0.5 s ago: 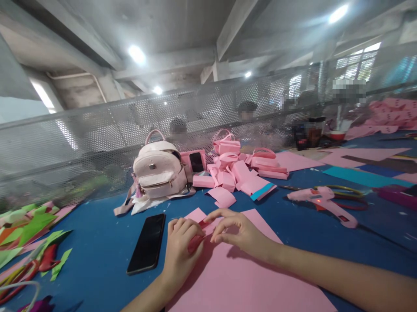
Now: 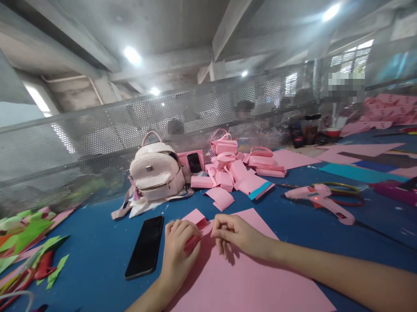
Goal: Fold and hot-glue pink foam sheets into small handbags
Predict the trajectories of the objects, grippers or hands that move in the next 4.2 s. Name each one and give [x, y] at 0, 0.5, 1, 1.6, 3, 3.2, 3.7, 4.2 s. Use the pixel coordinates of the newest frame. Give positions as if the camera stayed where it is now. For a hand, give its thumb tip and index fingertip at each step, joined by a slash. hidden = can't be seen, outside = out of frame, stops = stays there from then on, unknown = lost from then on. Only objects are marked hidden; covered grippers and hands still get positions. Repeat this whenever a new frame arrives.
small folded pink foam piece: [198, 225] [195, 225] [193, 223] [184, 221] [180, 221] stops
left hand: [196, 235]/[200, 241] [195, 230]/[196, 236] [188, 225]/[193, 225] [179, 221]/[178, 212] [175, 221]/[176, 213] stops
right hand: [212, 231]/[218, 237] [215, 220]/[221, 223] [217, 215]/[225, 231] [194, 247]/[192, 250] [186, 245]/[185, 252] [185, 243]/[185, 253] [186, 237]/[180, 246] [189, 234]/[190, 232]

